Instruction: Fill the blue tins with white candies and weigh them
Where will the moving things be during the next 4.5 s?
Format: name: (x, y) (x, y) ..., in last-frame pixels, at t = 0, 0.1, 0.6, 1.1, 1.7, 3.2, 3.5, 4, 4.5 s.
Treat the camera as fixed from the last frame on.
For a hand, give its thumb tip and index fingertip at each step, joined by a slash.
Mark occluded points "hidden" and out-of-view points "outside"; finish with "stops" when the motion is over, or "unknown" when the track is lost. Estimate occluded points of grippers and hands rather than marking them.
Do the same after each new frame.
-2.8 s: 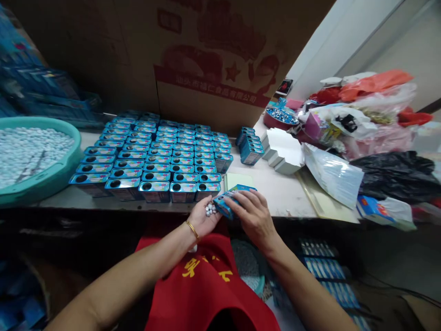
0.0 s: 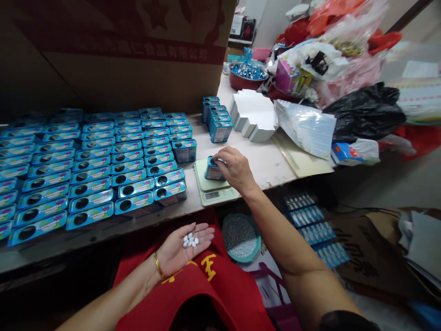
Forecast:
blue candy tin: (215, 169) (215, 169) (215, 169) (215, 169) (219, 168) (200, 158) (193, 159) (186, 159) (186, 159)
blue candy tin: (221, 131) (221, 131) (221, 131) (221, 131) (221, 131) (221, 131) (221, 131) (218, 129) (220, 160)
handful of white candies: (190, 240) (190, 240) (188, 241) (190, 243) (190, 241) hidden hidden (183, 225) (187, 221)
left hand: (197, 226)/(207, 226) (197, 226)/(207, 226) (195, 222)/(206, 222) (197, 224)/(200, 228) (195, 226)/(203, 228) (206, 195)/(206, 191) (212, 188)/(213, 183) (194, 210)/(196, 208) (192, 207)/(196, 205)
right hand: (216, 160)/(212, 160) (219, 159)/(213, 158) (196, 248)/(188, 244) (201, 240)/(194, 239) (226, 172)/(229, 152) (207, 158)/(206, 145) (199, 156)/(194, 146) (219, 130)/(215, 124) (223, 154)/(221, 153)

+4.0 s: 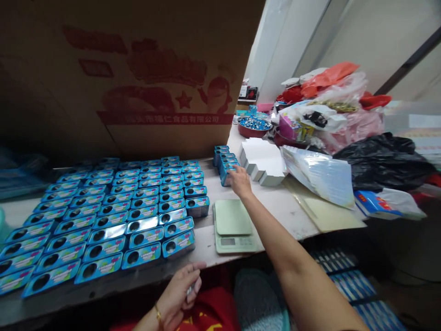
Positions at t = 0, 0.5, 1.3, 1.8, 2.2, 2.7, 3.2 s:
blue candy tin: (230, 176) (231, 209) (236, 215) stops
handful of white candies: (189, 291) (194, 285) (193, 311) (194, 313) (194, 304) stops
left hand: (203, 270)/(205, 267) (200, 266)/(205, 264) (204, 279)/(217, 281) (205, 282)/(201, 290) (205, 282)/(207, 284) (203, 283)/(212, 286) (204, 283)/(213, 287)
right hand: (230, 178)/(227, 173) (235, 207)/(233, 205) (199, 315)/(196, 307) (198, 315)/(193, 309) (208, 291)/(201, 292) (235, 210)/(229, 207) (241, 230)/(232, 226)

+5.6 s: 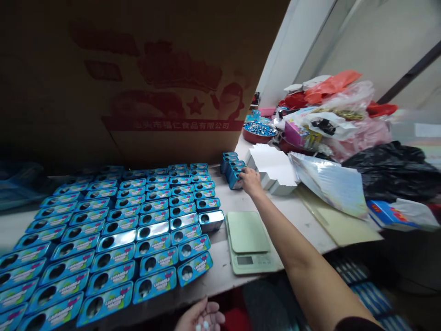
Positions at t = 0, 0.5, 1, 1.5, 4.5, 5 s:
blue candy tin: (236, 177) (247, 226) (253, 224) stops
handful of white candies: (203, 325) outside outside hidden hidden hidden
left hand: (211, 297)/(218, 310) (217, 316)/(222, 326) (215, 320)/(230, 308) (219, 309)/(233, 304) unknown
right hand: (240, 180)/(238, 178) (253, 227)/(251, 223) outside outside outside/(253, 327) outside

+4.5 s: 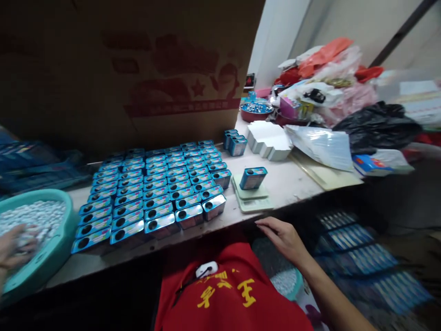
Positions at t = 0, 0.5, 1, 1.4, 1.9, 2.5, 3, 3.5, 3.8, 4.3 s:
right hand: (262, 226)/(255, 225) (245, 230)/(238, 227) (240, 247)/(234, 242) (250, 249)/(243, 243) (256, 224)/(250, 223) (255, 167)/(251, 166) (258, 202)/(251, 200) (256, 221)/(248, 217) (263, 220)/(257, 214) (251, 231)/(244, 228)

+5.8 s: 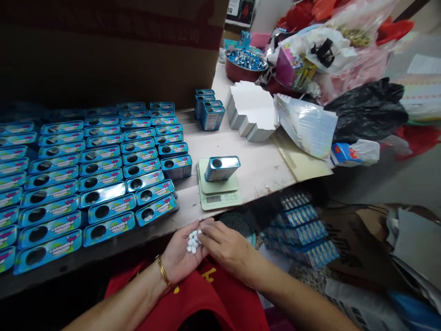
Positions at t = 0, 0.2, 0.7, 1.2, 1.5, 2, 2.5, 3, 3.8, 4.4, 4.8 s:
blue candy tin: (222, 168) (222, 168) (222, 168) (222, 168) (222, 168) (222, 168) (195, 131) stops
blue candy tin: (213, 119) (213, 119) (213, 119) (213, 119) (213, 119) (213, 119) (213, 119) (210, 115) (227, 168) stops
handful of white candies: (194, 242) (196, 244) (200, 243) (197, 243) (199, 245) (200, 247) (185, 244) (184, 243) (193, 246) (195, 247) (197, 241)
left hand: (200, 222)/(209, 218) (205, 224)/(210, 223) (206, 227)/(212, 227) (203, 227)/(209, 228) (205, 230)/(212, 229) (206, 231)/(214, 231) (193, 227)/(199, 227) (191, 225)/(196, 227) (197, 229)/(202, 227) (203, 229)/(205, 233) (203, 226)/(208, 226)
right hand: (205, 249)/(197, 238) (207, 250)/(201, 245) (223, 199)/(213, 196) (231, 163)/(222, 164) (230, 228)/(217, 223) (235, 178)/(234, 156) (201, 133)/(195, 120) (214, 117)/(210, 115) (209, 229)/(202, 217) (208, 251)/(203, 249) (226, 215)/(216, 208)

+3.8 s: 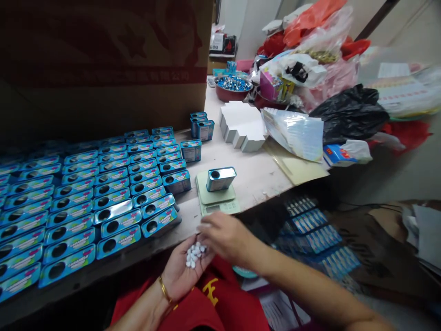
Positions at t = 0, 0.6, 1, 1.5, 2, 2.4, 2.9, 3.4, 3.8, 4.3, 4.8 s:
handful of white candies: (195, 254) (197, 255) (199, 250) (194, 241) (193, 237) (188, 252) (194, 254) (193, 242) (178, 260) (174, 258) (185, 251)
left hand: (199, 238)/(202, 235) (204, 237)/(205, 241) (204, 235)/(208, 235) (197, 223)/(201, 223) (196, 220)/(206, 217) (193, 238)/(201, 231) (198, 236)/(202, 236) (195, 225)/(206, 222) (182, 243)/(190, 238) (178, 243)/(188, 237) (188, 233)/(198, 226)
right hand: (207, 235)/(201, 225) (209, 258)/(205, 257) (222, 221)/(212, 215) (204, 239)/(198, 234) (221, 179)/(215, 173) (245, 189)/(238, 185) (204, 253)/(199, 248) (223, 179)/(218, 176) (227, 185)/(226, 163) (222, 184)/(218, 164) (194, 254)/(193, 251)

